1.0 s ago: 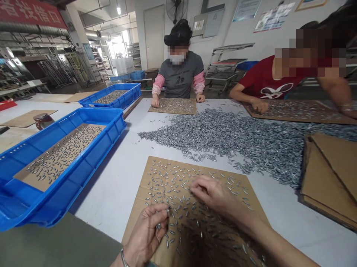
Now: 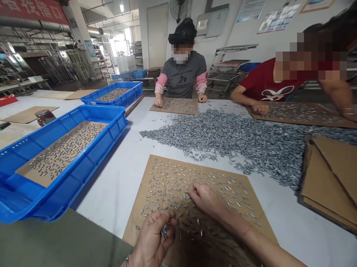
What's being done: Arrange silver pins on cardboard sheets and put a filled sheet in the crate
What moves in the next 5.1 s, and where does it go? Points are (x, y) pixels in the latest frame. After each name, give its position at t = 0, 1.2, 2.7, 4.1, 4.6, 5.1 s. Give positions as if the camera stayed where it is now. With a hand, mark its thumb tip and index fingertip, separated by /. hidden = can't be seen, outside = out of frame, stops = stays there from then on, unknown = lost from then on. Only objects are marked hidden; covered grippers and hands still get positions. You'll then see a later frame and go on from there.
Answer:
handful of silver pins: (165, 231) hidden (156, 194) (174, 226) (184, 220) (178, 209)
right hand: (192, 189)/(194, 198) (183, 217)/(181, 228) (164, 183)/(164, 188) (176, 222)/(172, 221) (193, 214)/(192, 218) (210, 185)/(208, 191)

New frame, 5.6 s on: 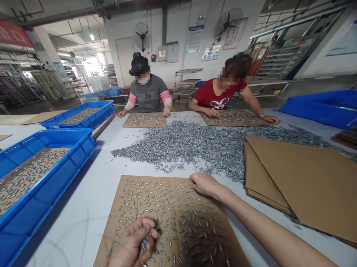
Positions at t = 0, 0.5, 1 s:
handful of silver pins: (144, 243) (161, 256) outside
right hand: (195, 185)/(194, 189) (168, 250)/(167, 251) (190, 248)/(185, 256)

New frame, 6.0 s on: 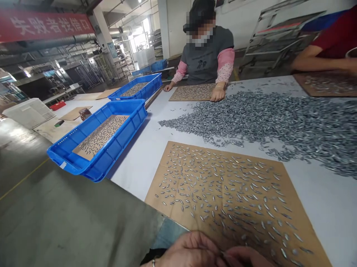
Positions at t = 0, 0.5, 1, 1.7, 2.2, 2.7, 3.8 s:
left hand: (218, 261)/(216, 256) (187, 238)/(189, 245) (171, 216)/(174, 230) (173, 217)/(176, 230) (173, 216)/(176, 230) (171, 210)/(180, 219) (170, 211)/(173, 214)

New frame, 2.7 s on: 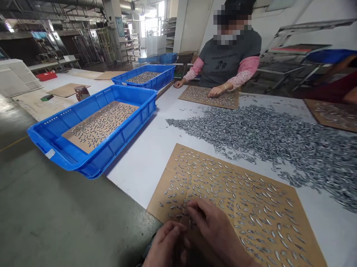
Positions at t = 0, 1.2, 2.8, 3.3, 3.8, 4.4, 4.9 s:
left hand: (181, 226)/(186, 234) (180, 228)/(179, 228) (173, 205)/(172, 209) (162, 200)/(167, 207) (161, 194)/(169, 198) (179, 199)/(182, 196) (169, 191)/(171, 192)
right hand: (189, 207)/(189, 216) (200, 220)/(199, 226) (175, 209)/(173, 214) (179, 161)/(178, 166) (182, 160)/(181, 165) (179, 202)/(177, 207) (184, 161)/(182, 165)

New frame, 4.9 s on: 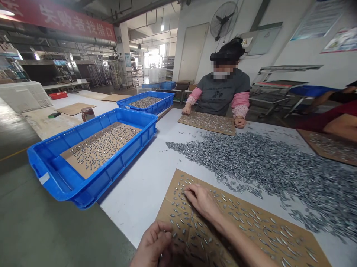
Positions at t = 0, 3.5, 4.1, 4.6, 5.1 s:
left hand: (170, 231)/(172, 231) outside outside outside outside
right hand: (186, 190)/(184, 195) outside (169, 246)/(170, 257) unknown

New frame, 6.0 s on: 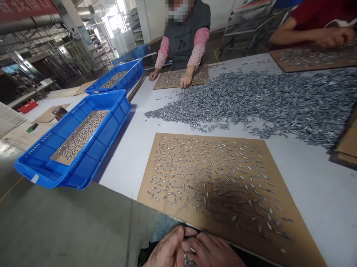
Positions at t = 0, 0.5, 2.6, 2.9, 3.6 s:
handful of silver pins: (188, 259) (180, 250) (195, 259) hidden hidden
left hand: (180, 225)/(197, 237) (175, 224)/(186, 228) (197, 237)/(196, 248) (199, 236)/(193, 249) (186, 224)/(186, 234)

